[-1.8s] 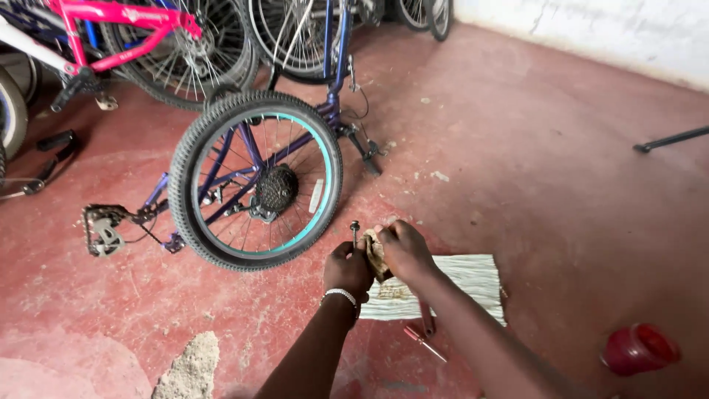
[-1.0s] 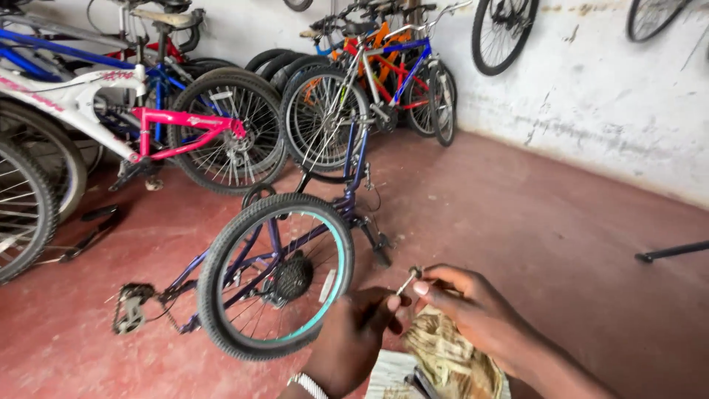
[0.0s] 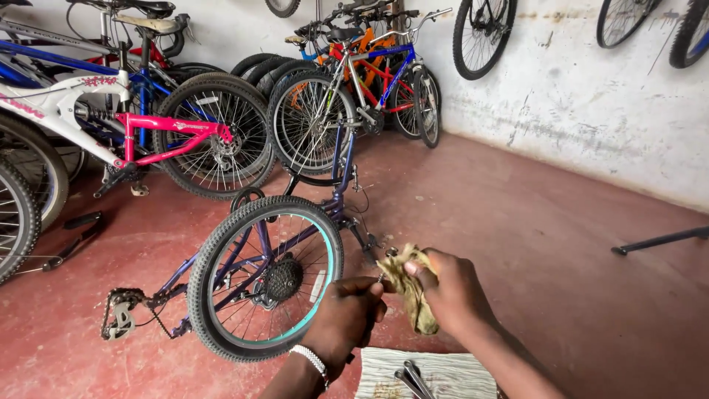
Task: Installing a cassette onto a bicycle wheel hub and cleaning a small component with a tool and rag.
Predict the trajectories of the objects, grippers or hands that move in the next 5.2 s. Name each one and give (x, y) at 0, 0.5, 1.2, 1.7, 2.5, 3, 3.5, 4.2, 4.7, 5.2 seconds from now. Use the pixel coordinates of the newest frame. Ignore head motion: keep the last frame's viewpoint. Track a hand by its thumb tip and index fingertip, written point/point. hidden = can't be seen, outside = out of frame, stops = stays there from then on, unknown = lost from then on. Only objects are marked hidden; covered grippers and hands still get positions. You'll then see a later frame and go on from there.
stained yellowish rag: (410, 288) (443, 310) (427, 312) (435, 309) (433, 348) (400, 359) (388, 356) (420, 319) (423, 309) (435, 300)
thin metal axle rod: (381, 278) (394, 272) (396, 281) (383, 302) (373, 272) (353, 275) (347, 284) (357, 264) (361, 273) (387, 262)
small dark axle nut: hidden hidden hidden hidden hidden (334, 266) (362, 289) (360, 265) (363, 272) (352, 269)
left hand: (378, 284)/(392, 289) (394, 284)/(396, 283) (390, 292)/(391, 300) (389, 282)/(392, 295) (312, 236)/(341, 231) (290, 234)/(321, 227) (278, 258)/(300, 262) (305, 255)/(314, 254) (315, 265)/(316, 279) (345, 271)/(347, 273)
right hand: (418, 268)/(418, 274) (417, 248)/(433, 285) (406, 275)/(397, 272) (418, 272)/(405, 266) (415, 269)/(423, 297) (394, 294)/(394, 308) (389, 281)/(391, 306) (399, 270)/(398, 275) (398, 274)/(400, 261) (425, 256)/(424, 249)

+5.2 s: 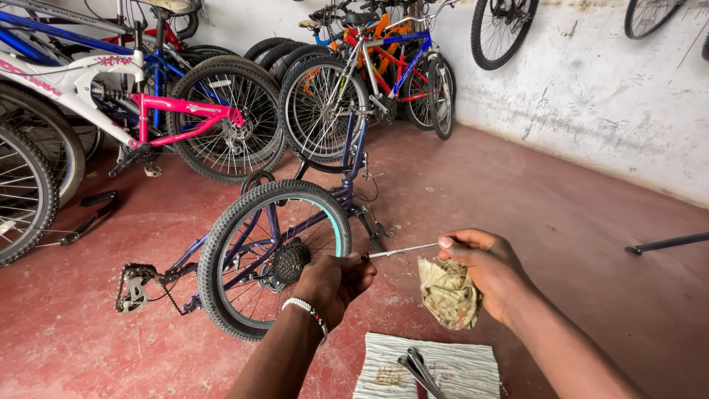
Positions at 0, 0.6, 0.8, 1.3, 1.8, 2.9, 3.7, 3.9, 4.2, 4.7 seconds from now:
stained yellowish rag: (449, 292) (445, 278) (454, 291) (453, 290) (450, 285) (436, 308) (442, 303) stops
small dark axle nut: (364, 256) (377, 267) (375, 265) (366, 258) (354, 259) hidden hidden hidden hidden hidden
left hand: (358, 258)/(359, 260) (363, 270)/(375, 271) (364, 259)/(367, 271) (349, 256)/(356, 260) (346, 248)/(354, 273) (386, 283)/(393, 276) (385, 267)/(385, 268) (381, 267)/(382, 264) (379, 259)/(382, 273) (387, 268)/(384, 277)
right hand: (441, 247)/(440, 239) (459, 236)/(448, 231) (452, 235)/(449, 243) (451, 237)/(452, 241) (447, 227)/(446, 227) (414, 262)/(402, 249) (420, 257)/(408, 242) (416, 257)/(409, 245) stops

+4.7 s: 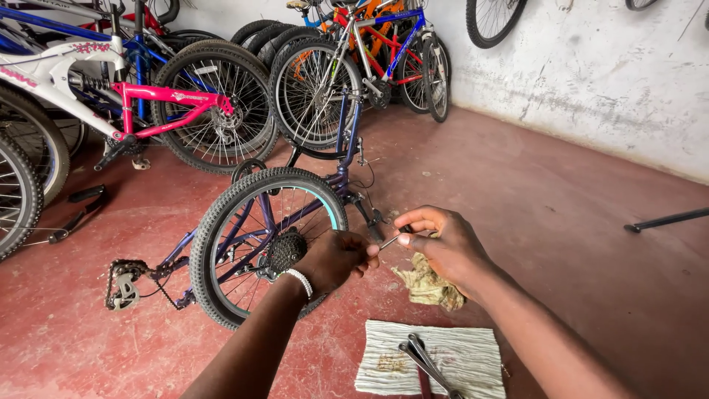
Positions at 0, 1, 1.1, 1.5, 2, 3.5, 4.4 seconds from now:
stained yellowish rag: (430, 283) (432, 288) (432, 288) (433, 287) (432, 287) (435, 295) (444, 264)
thin metal axle rod: (389, 243) (389, 249) (389, 251) (393, 250) (395, 246) (371, 244) (393, 244)
left hand: (377, 251)/(375, 260) (375, 260)/(378, 256) (376, 260)/(380, 261) (378, 260)/(382, 260) (376, 258)/(378, 261) (337, 240)/(351, 234) (363, 250)/(383, 254)
right hand: (403, 240)/(398, 223) (406, 246)/(404, 235) (405, 247)/(403, 233) (408, 246)/(403, 233) (411, 247)/(404, 232) (412, 247)/(409, 242) (415, 214)/(415, 210)

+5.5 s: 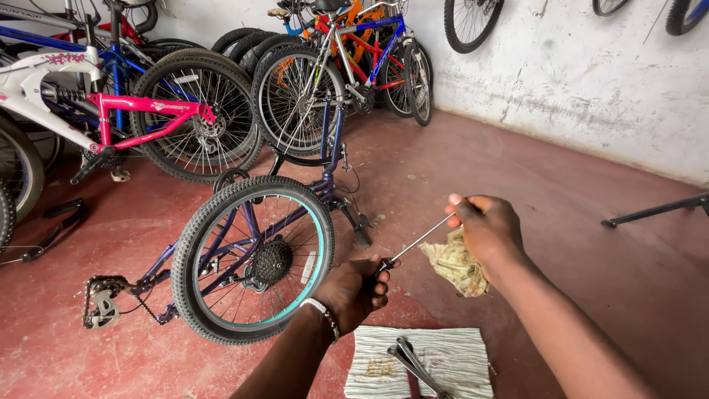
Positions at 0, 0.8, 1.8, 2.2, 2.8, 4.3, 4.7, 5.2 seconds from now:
stained yellowish rag: (456, 263) (463, 264) (463, 269) (448, 276) (409, 297) (400, 328) (384, 331) (393, 313)
thin metal axle rod: (422, 237) (432, 244) (432, 255) (442, 237) (406, 236) (406, 268) (400, 279) (425, 250)
small dark axle nut: (387, 264) (400, 273) hidden hidden hidden hidden hidden hidden
left hand: (374, 255)/(391, 264) (389, 268)/(412, 276) (394, 269)/(396, 287) (428, 282)/(422, 313) (403, 289)/(396, 300) (389, 311)/(391, 315) (385, 303)/(374, 312) (391, 283)/(382, 303)
right hand: (457, 200)/(448, 214) (470, 200)/(460, 217) (460, 206)/(457, 221) (449, 210)/(440, 228) (406, 273)/(396, 272) (397, 296)/(391, 293) (390, 281)/(384, 292) (446, 228)/(434, 224)

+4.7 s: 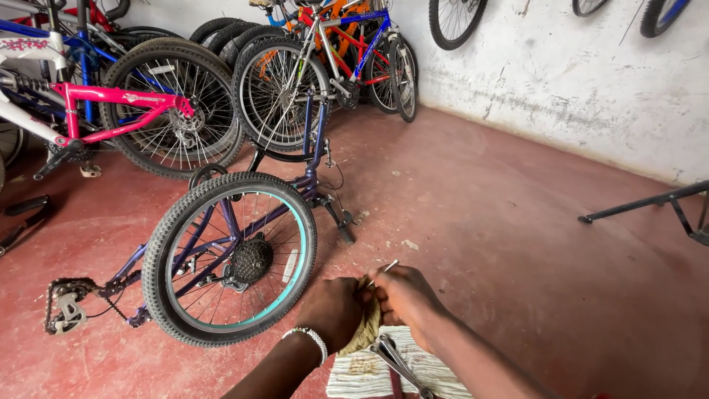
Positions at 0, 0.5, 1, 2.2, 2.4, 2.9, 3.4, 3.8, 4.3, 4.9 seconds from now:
stained yellowish rag: (364, 325) (374, 308) (396, 290) (374, 286) (382, 287) (403, 272) (383, 284) (381, 282) (352, 311) (398, 316)
thin metal axle rod: (381, 274) (407, 244) (412, 246) (382, 239) (391, 232) (412, 217) (385, 235) (387, 263) (390, 298) (388, 247)
left hand: (366, 298)/(356, 306) (372, 278)/(363, 297) (358, 245)/(362, 266) (353, 248)/(363, 250) (356, 252)/(366, 251) (370, 244)/(375, 246) (367, 240)/(365, 249) (360, 237)/(357, 253) (360, 250)/(360, 253) (356, 245)/(362, 251)
right hand: (371, 276)/(365, 287) (428, 223)/(416, 218) (385, 261)/(387, 254) (370, 253)/(365, 248) (366, 255)/(357, 240) (403, 226)/(403, 235) (373, 250)/(372, 240) (372, 257)/(362, 246) (372, 260)/(374, 268) (379, 267)/(384, 265)

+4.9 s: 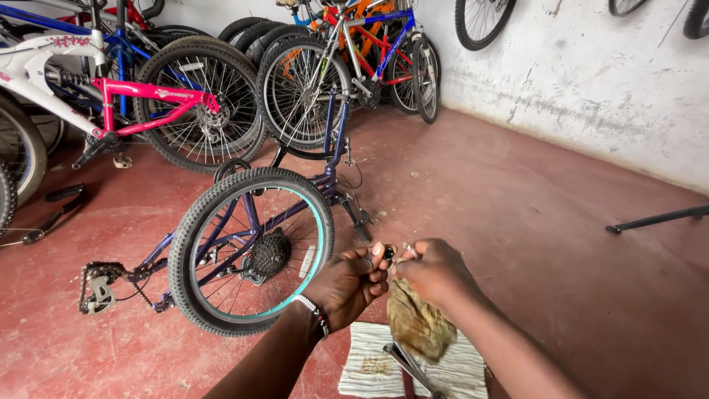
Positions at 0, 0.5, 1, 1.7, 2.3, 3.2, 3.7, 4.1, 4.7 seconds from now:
stained yellowish rag: (419, 319) (405, 274) (403, 294) (436, 260) (436, 223) (391, 292) (394, 294) (380, 291) (378, 299)
thin metal axle rod: (410, 249) (412, 239) (410, 239) (454, 287) (439, 252) (392, 242) (401, 242) (390, 252) (397, 251)
small dark axle nut: (389, 254) (383, 251) (385, 253) (390, 256) (399, 267) hidden hidden hidden (378, 246)
left hand: (378, 245)/(385, 252) (373, 241)/(379, 252) (383, 248)/(381, 258) (383, 243)/(387, 255) (392, 256)/(396, 267) (372, 240)/(375, 259) (378, 240)/(375, 257) (377, 236)/(375, 249) (375, 239)/(376, 250)
right hand: (401, 269)/(405, 267) (405, 256)/(395, 247) (392, 268)/(393, 259) (478, 230)/(471, 225) (490, 212)/(485, 213) (381, 260)/(378, 253) (392, 260)/(388, 258) (378, 260)/(381, 257) (381, 254)/(387, 259)

